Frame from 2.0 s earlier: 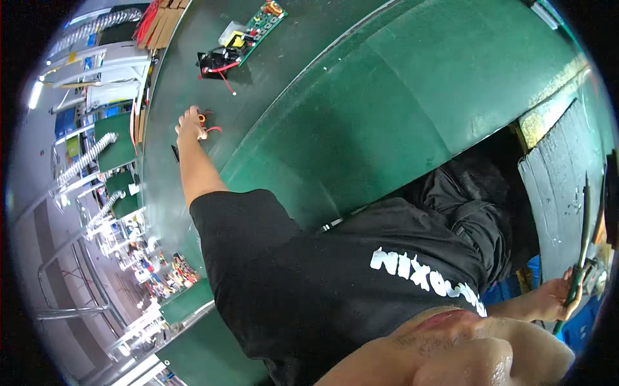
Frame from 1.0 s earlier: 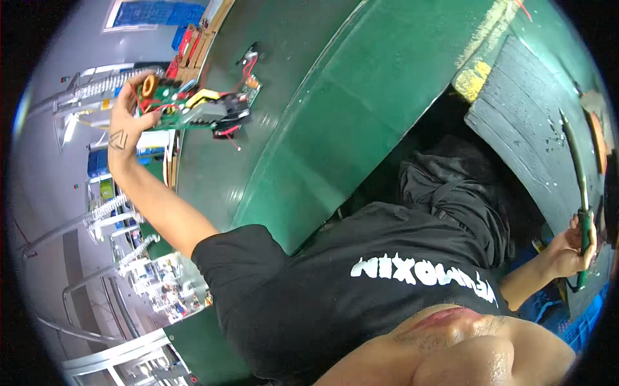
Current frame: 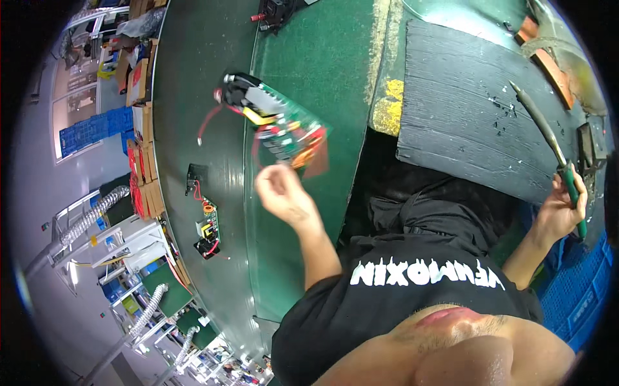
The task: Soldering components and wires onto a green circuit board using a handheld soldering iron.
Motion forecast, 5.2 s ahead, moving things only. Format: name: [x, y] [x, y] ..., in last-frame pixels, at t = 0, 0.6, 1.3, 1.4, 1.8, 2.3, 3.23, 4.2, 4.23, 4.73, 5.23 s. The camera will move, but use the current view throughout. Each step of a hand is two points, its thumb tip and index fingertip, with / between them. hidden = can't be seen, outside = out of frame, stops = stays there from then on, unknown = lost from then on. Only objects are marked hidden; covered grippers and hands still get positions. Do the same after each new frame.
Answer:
green-handled soldering iron: [559, 154] [550, 165] [549, 167] [551, 169] [552, 169] [551, 165] [554, 165] [555, 169] [554, 169] [556, 169] [547, 162]
green circuit board with fan and red wires: [274, 121] [283, 111] [369, 90] stops
black socket panel: hidden hidden hidden hidden hidden [489, 47] [506, 59] stops
silver solder wire: [414, 12] [414, 12] [414, 12] [414, 12] [414, 12] [414, 12] [414, 12] [414, 12] [414, 12] [433, 22] [418, 48]
left hand: [293, 164]/[282, 164] [320, 149]/[309, 139] unknown
right hand: [580, 195]/[574, 174] [571, 204]/[566, 190] [569, 208]/[562, 193] [569, 210]/[563, 194] [571, 212]/[565, 195] [571, 206]/[565, 189] [572, 207]/[569, 191] [572, 209]/[570, 193] [571, 209]/[569, 193] [573, 208]/[570, 193] [574, 202]/[568, 183]

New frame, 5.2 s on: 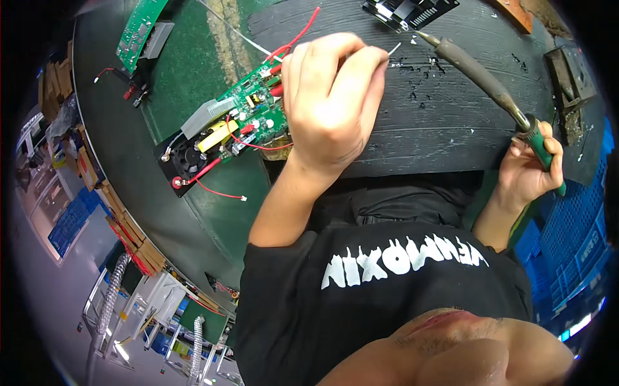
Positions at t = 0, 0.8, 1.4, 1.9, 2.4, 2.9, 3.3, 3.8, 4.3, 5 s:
green-handled soldering iron: [516, 114] [515, 110] [515, 108] [517, 111] [520, 113] [527, 119] [527, 109] [522, 109] [524, 111] [528, 109]
silver solder wire: [259, 47] [271, 36] [271, 33] [276, 33] [280, 34] [276, 33] [268, 32] [270, 31] [268, 37] hidden
left hand: [376, 61]/[379, 52] [379, 45]/[384, 26] [395, 23]/[394, 19] [392, 44]/[399, 24] [393, 46]/[401, 26] [393, 49]/[401, 27] [374, 44]/[379, 22] [384, 39]/[388, 18] [379, 43]/[386, 30] [249, 84]/[238, 60]

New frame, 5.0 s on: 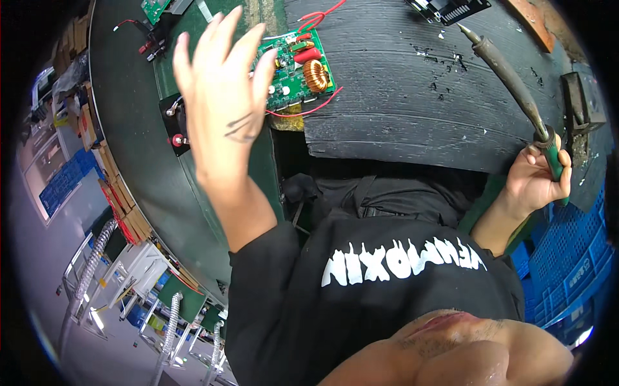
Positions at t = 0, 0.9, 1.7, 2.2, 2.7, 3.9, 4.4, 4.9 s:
green-handled soldering iron: [535, 118] [537, 134] [537, 127] [535, 129] [528, 123] [522, 110] stops
left hand: [265, 49]/[258, 25] [315, 16]/[313, 5] [399, 48]/[393, 37] [378, 38]/[377, 18] [408, 37]/[405, 26] [428, 26]/[430, 18] [429, 25]/[428, 16] [424, 20]/[426, 11]
right hand: [569, 174]/[564, 154] [565, 188]/[562, 169] [566, 177]/[561, 159] [566, 178]/[561, 160] [566, 177]/[558, 153] [564, 164]/[552, 137] stops

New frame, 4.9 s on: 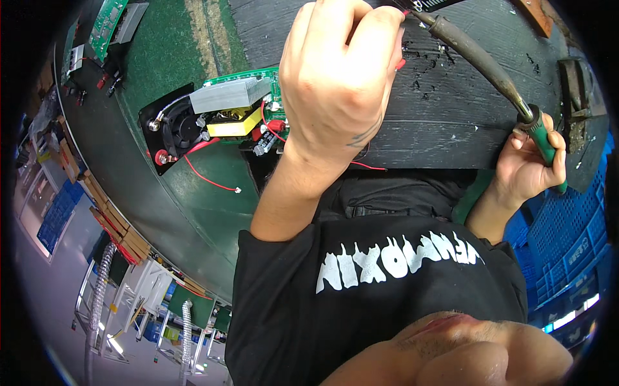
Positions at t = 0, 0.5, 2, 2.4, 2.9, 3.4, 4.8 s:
green-handled soldering iron: [519, 103] [518, 103] [526, 132] [526, 136] [523, 132] [524, 126] hidden
green circuit board with fan and red wires: [246, 114] [249, 112] [267, 103] [267, 103] [267, 103] [267, 103] [256, 111]
black socket panel: [429, 4] [432, 6] hidden hidden [415, 4] [435, 9] [427, 9]
left hand: [411, 17]/[416, 9] [413, 9]/outside unknown
right hand: [563, 162]/[552, 136] [563, 162]/[551, 136] [559, 187]/[553, 169] [556, 190]/[552, 173] [560, 186]/[553, 167] [562, 181]/[553, 160] unknown

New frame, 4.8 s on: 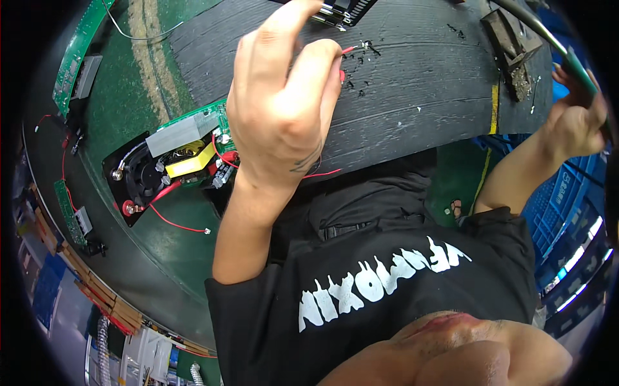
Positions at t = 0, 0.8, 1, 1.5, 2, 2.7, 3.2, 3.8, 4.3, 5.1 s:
green-handled soldering iron: hidden [533, 67] [512, 72] [484, 66] [483, 68] [485, 72] [493, 81] stops
black socket panel: [339, 10] [341, 26] [342, 31] hidden hidden hidden hidden hidden hidden hidden
left hand: [337, 60]/[344, 48] [337, 35]/[340, 25] [354, 29]/[342, 24] [331, 34]/[337, 20] [341, 24]/[341, 8] [347, 28]/[344, 12] stops

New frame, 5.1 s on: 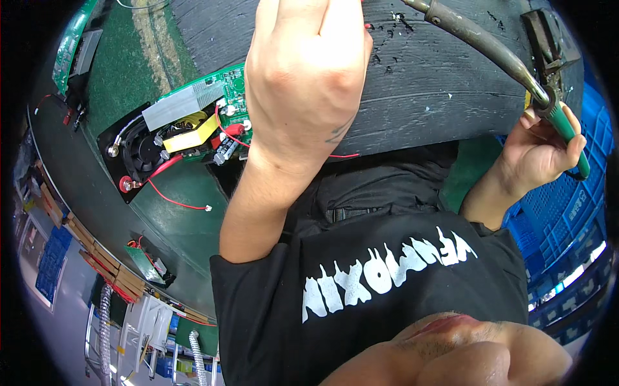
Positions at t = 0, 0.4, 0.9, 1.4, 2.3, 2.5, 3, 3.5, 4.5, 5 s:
green-handled soldering iron: [530, 83] [531, 86] [529, 84] [531, 86] [530, 81] [531, 82] [526, 81] [523, 80] [518, 75] [518, 76]
left hand: outside [344, 13]/outside [404, 26]/[400, 5] [404, 23]/[393, 11] [391, 8]/outside [385, 10]/outside [372, 4]/outside [373, 1]/outside [380, 10]/outside [375, 1]/outside
right hand: [580, 154]/[559, 105] [579, 149]/[562, 109] [578, 147]/[561, 106] [579, 149]/[562, 107] [584, 153]/[564, 102] [584, 153]/[564, 102] [581, 155]/[560, 104] [579, 153]/[558, 101] [575, 141]/[551, 94] [577, 143]/[555, 96]

